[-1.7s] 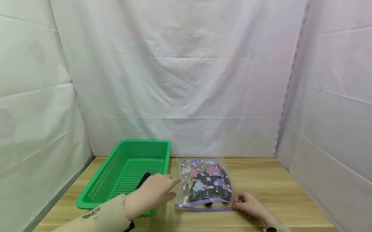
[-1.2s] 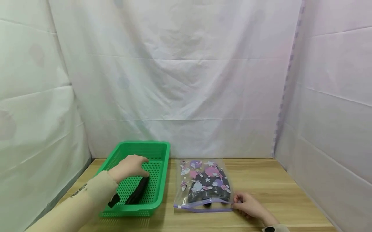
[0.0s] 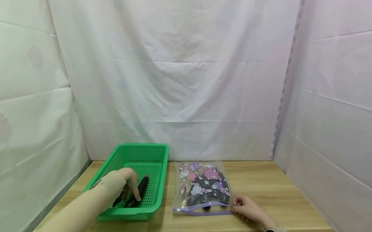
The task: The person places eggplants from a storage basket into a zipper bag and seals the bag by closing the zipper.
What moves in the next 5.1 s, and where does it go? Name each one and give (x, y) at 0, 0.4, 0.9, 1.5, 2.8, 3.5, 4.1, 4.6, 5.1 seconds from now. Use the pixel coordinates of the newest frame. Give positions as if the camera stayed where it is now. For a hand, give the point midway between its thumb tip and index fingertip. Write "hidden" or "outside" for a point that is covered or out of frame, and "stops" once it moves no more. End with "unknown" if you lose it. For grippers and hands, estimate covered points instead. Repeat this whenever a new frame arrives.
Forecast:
dark purple eggplant: (140, 192) (140, 191) (141, 191) (144, 178) (148, 165) (146, 158) (146, 157) (143, 159) (143, 159)
left hand: (134, 201) (133, 200) (136, 200) (137, 184) (149, 167) (146, 162) (146, 162) (143, 165) (144, 165)

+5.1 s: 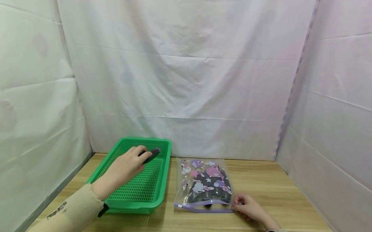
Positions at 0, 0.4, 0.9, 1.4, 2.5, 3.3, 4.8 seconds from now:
dark purple eggplant: (148, 157) (149, 157) (153, 158) (159, 162) (174, 177) (183, 194) (190, 215)
left hand: (147, 162) (148, 163) (151, 166) (157, 169) (171, 187) (179, 205) outside

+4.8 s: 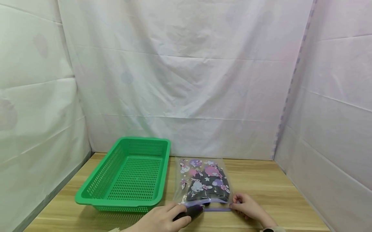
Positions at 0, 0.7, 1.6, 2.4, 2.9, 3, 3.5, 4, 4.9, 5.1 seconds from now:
dark purple eggplant: (188, 213) (191, 213) (195, 210) (196, 204) (193, 195) (192, 194) (191, 191) (190, 189) (189, 186) (189, 185)
left hand: (188, 231) (190, 230) outside (201, 226) (199, 217) (199, 216) (199, 212) (198, 211) (202, 207) (201, 206)

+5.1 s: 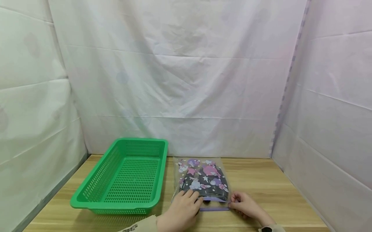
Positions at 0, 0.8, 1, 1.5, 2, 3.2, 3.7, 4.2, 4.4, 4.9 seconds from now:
left hand: (200, 206) (198, 203) (198, 202) (196, 198) (198, 196) (177, 205) (178, 203) (179, 203) (178, 203) (174, 203)

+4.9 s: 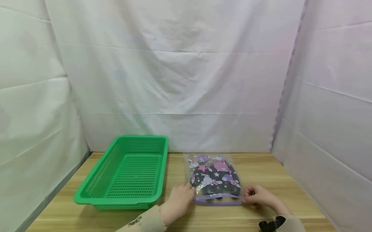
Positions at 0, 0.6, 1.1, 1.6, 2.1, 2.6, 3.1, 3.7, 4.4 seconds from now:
left hand: (187, 197) (186, 196) (188, 191) stops
right hand: (247, 202) (235, 187) (199, 191) (191, 192) (193, 192) stops

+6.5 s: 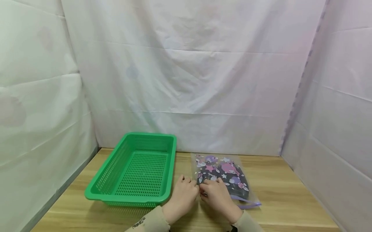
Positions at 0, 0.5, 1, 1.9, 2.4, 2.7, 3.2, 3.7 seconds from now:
right hand: (202, 196) (203, 197) (204, 198) (205, 197) (206, 197) (207, 198) (208, 199) (209, 199)

